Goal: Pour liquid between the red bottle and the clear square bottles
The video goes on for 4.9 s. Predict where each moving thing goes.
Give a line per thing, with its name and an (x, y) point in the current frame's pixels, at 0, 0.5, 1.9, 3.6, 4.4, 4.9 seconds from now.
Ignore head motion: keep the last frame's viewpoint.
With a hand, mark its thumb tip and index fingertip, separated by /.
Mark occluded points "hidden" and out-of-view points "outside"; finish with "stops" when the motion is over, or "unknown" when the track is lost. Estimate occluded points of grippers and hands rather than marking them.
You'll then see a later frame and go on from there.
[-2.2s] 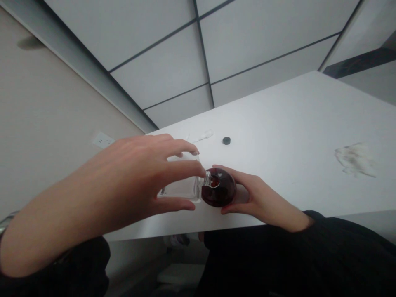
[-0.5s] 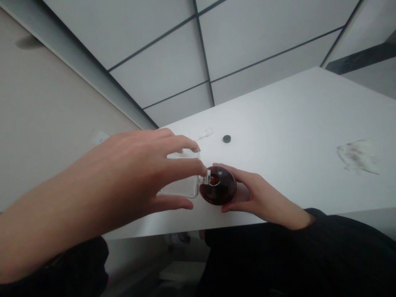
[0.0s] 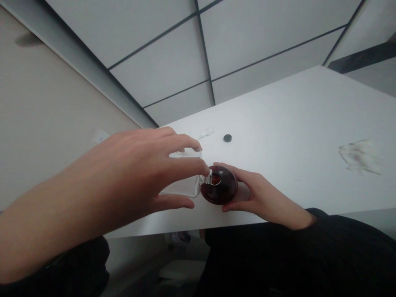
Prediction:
clear square bottle: (182, 181) (182, 180) (182, 181) (189, 181) (194, 182) (194, 182)
left hand: (196, 189)/(200, 175) (195, 186)/(201, 175) (191, 191)/(200, 177) (196, 195)/(200, 176) (199, 182)/(211, 172) (188, 177)/(203, 176)

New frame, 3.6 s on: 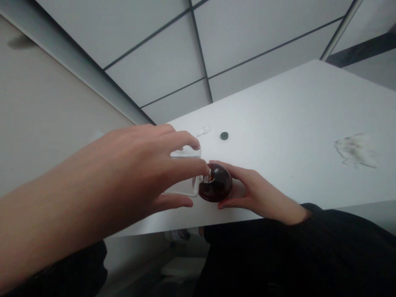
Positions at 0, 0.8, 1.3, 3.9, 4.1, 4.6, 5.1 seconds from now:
clear square bottle: (183, 180) (187, 180) (187, 181) hidden (194, 161) (195, 161) (196, 187)
left hand: (188, 193)/(194, 174) (191, 181)/(205, 170) (180, 176)/(197, 175) unknown

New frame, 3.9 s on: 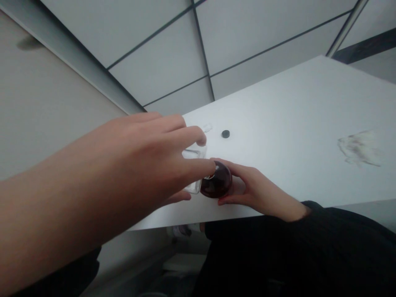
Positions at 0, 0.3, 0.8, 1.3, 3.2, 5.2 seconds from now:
clear square bottle: hidden (193, 157) (194, 157) (194, 181) hidden (196, 183)

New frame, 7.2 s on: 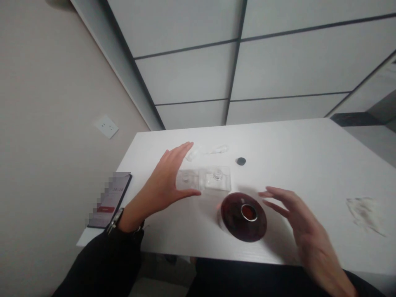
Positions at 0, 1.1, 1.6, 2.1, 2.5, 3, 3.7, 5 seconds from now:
dark red bottle: (241, 216) (263, 224) (269, 226) (255, 222) (255, 223) (257, 223) (263, 224) (266, 225)
clear square bottle: (188, 179) (203, 223) (216, 222) stops
left hand: (203, 195)/(196, 146) (209, 239)/(198, 203) (226, 248)/(211, 209) (230, 249)/(213, 213) stops
right hand: (296, 234)/(268, 190) (242, 235)/(255, 200) (258, 239)/(260, 200) (259, 239)/(247, 194) (263, 240)/(247, 193) (266, 244)/(245, 193) (276, 236)/(249, 197) (285, 238)/(254, 196)

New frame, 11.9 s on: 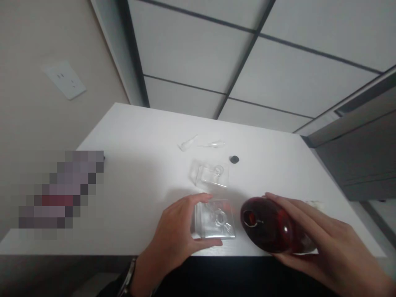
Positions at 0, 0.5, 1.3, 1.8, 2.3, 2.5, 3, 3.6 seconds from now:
dark red bottle: (274, 226) (265, 225) (264, 225) (264, 225) (265, 225) (266, 224) (269, 224) (276, 226)
right hand: (276, 236)/(266, 200) (268, 235)/(254, 197) (271, 235)/(251, 194) (274, 235)/(252, 192) (277, 234)/(255, 191) (280, 235)/(258, 190) (282, 235)/(260, 191) (287, 236)/(265, 193)

